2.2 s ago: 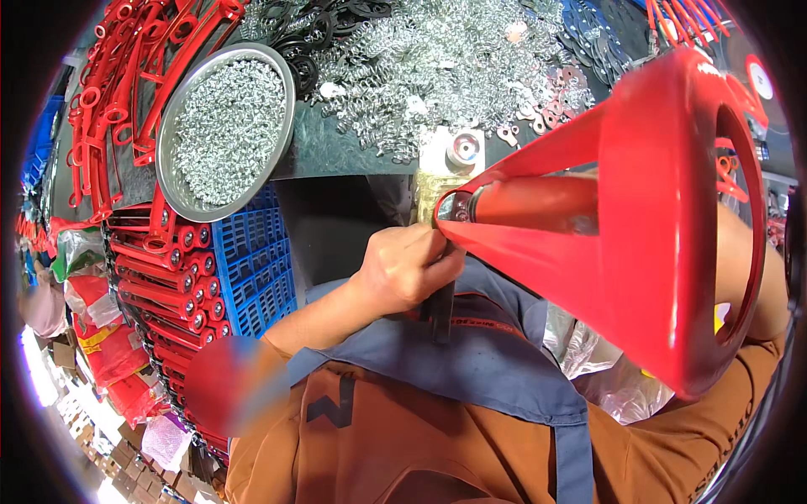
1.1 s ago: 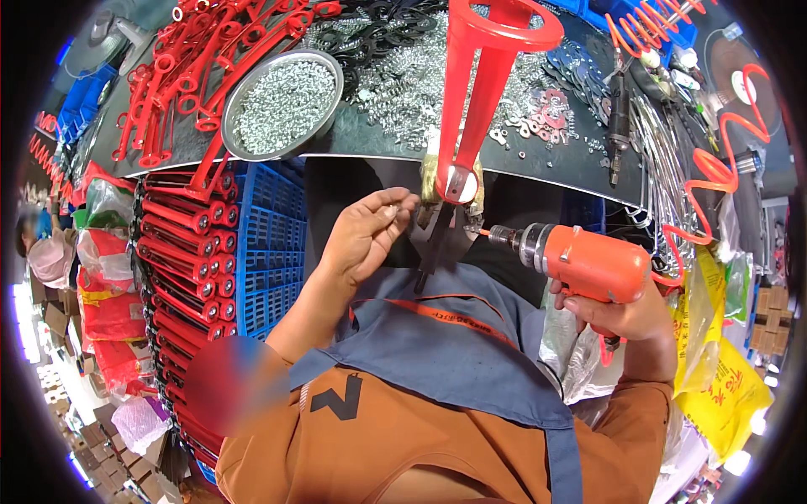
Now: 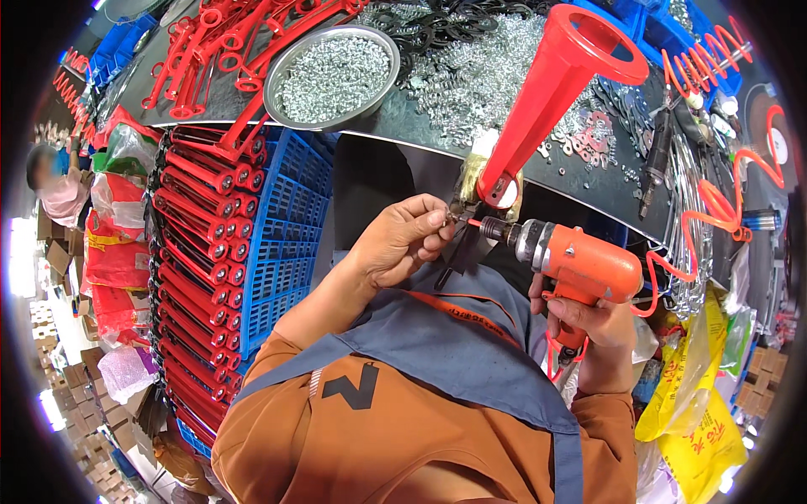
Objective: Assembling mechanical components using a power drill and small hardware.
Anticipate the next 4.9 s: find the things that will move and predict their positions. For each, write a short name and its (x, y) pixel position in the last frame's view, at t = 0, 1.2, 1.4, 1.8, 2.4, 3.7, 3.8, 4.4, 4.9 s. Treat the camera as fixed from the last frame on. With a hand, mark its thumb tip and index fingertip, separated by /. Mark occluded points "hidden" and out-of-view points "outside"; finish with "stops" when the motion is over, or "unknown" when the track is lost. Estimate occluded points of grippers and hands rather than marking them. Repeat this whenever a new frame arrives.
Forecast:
red caulking gun frame: (536, 107) (554, 112) (559, 120) (550, 112) (551, 110) (542, 113) (536, 116) (527, 99) (517, 115)
orange power drill: (583, 265) (594, 228) (576, 197) (648, 194) (664, 211) (677, 220) stops
black pneumatic screwdriver: (658, 149) (658, 149) (658, 149) (658, 149) (658, 149) (658, 149) (658, 149) (658, 139) (687, 160)
round metal plunger disc: hidden hidden hidden hidden hidden (593, 122) (586, 126) (504, 102) (468, 101)
left hand: (434, 210)/(443, 214) (485, 222)/(476, 174) (506, 218)/(501, 168) (500, 208)/(487, 155) (545, 164)/(548, 131) (505, 172)/(519, 141) (501, 170)/(516, 141) (514, 147)/(519, 143) (501, 149)/(505, 137)
right hand: (550, 305)/(549, 262) (580, 272)/(581, 226) (581, 250)/(570, 200) (638, 260)/(628, 212) (670, 211)/(670, 198) (582, 131)/(583, 114) (590, 127)/(599, 100) (644, 155)/(671, 159) (664, 149)/(678, 141)

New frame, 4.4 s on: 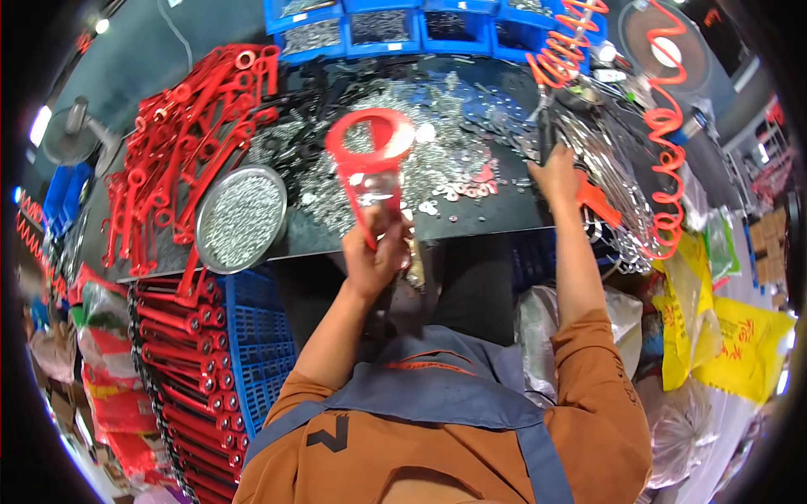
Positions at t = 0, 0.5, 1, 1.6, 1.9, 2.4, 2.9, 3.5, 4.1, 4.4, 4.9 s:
red caulking gun frame: (375, 189) (357, 215) (359, 210) (366, 193) (392, 184) (404, 181) (409, 189) (404, 179) (398, 174) (398, 176) (403, 179)
black pneumatic screwdriver: (546, 136) (572, 141) (567, 151) (543, 144) (609, 121) outside outside outside outside outside outside
round metal plunger disc: (376, 189) (346, 203) (346, 198) (361, 183) (395, 172) (419, 168) (430, 181) (414, 164) (402, 161) (408, 157) (413, 161)
left hand: (398, 222)/(400, 218) (387, 230)/(388, 217) (386, 229)/(383, 209) (392, 220)/(393, 213) (405, 221)/(404, 211) (407, 217)/(411, 215) (417, 227)/(410, 211) (415, 216)/(411, 203) (409, 216)/(406, 205) (407, 212)/(410, 212) (408, 213)/(413, 215)
right hand: (539, 158)/(565, 146) (545, 146)/(557, 130) (540, 152)/(552, 145) (512, 156)/(522, 147) (572, 126)/(581, 84) (347, 41)/(346, 1) (334, 29)/outside outside outside (311, 51)/(308, 18) (333, 43)/(328, 5)

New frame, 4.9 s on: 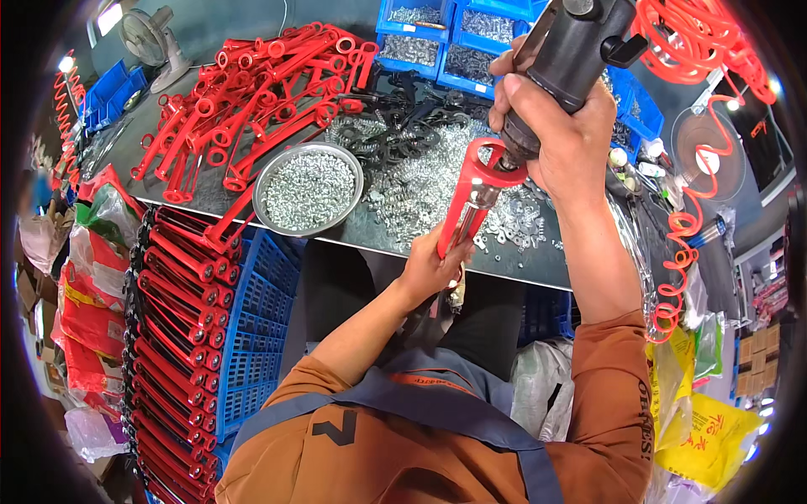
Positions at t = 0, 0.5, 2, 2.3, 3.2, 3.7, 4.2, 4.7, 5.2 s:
red caulking gun frame: (469, 208) (469, 212) (475, 249) (448, 248) (436, 207) (453, 202) (439, 194) (295, 210) (301, 307)
black pneumatic screwdriver: (564, 66) (591, 86) (580, 80) (545, 70) (509, 35) (527, 47) (552, 158) (576, 219) (576, 219)
round metal plunger disc: (483, 195) (485, 204) hidden hidden (440, 200) (460, 193) (441, 181) (202, 164) hidden
left hand: (465, 239)/(468, 241) (468, 247)/(467, 231) (472, 264)/(467, 241) (468, 261)/(468, 242) (451, 243)/(453, 240) (456, 238)/(460, 241) (441, 241)/(448, 240) (285, 198)/(320, 179) (275, 329)/(255, 283)
right hand: (505, 85)/(508, 53) (541, 84)/(541, 57) (496, 98)/(512, 49) (476, 108)/(507, 70) (455, 86)/(465, 66) (478, 81)/(488, 66) (547, 190)/(559, 183) (416, 270)/(417, 216) (411, 321)/(400, 301)

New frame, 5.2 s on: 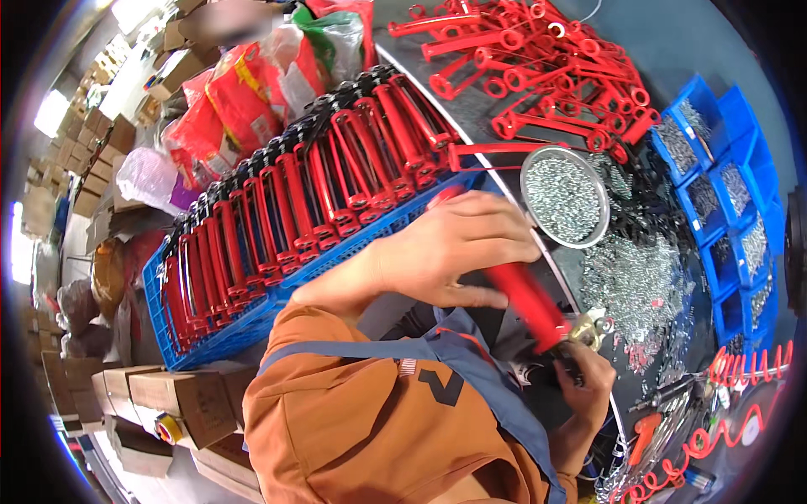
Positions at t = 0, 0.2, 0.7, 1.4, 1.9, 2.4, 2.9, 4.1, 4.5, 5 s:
red caulking gun frame: (517, 287) (426, 329) (326, 184) (334, 183) (334, 177) (336, 171) hidden hidden hidden hidden
black metal trigger handle: hidden hidden hidden hidden hidden hidden hidden (655, 259) (588, 341) (576, 351)
left hand: (503, 294)/(529, 255) (438, 336)/(447, 321) (335, 150)/(301, 147) (338, 151)/(321, 152) (339, 145)/(325, 143) (346, 132)/(320, 121) (363, 107)/(349, 88) (660, 238)/(660, 228) (580, 357)/(609, 312) (581, 339)/(605, 310)
right hand: (558, 357)/(568, 340) (512, 364)/(506, 344) (516, 327)/(527, 298) (500, 346)/(506, 328) (498, 349)/(504, 334) (496, 351)/(503, 338) (497, 354)/(504, 345) (590, 376)/(599, 371) (580, 350)/(577, 342) (626, 361)/(627, 364)

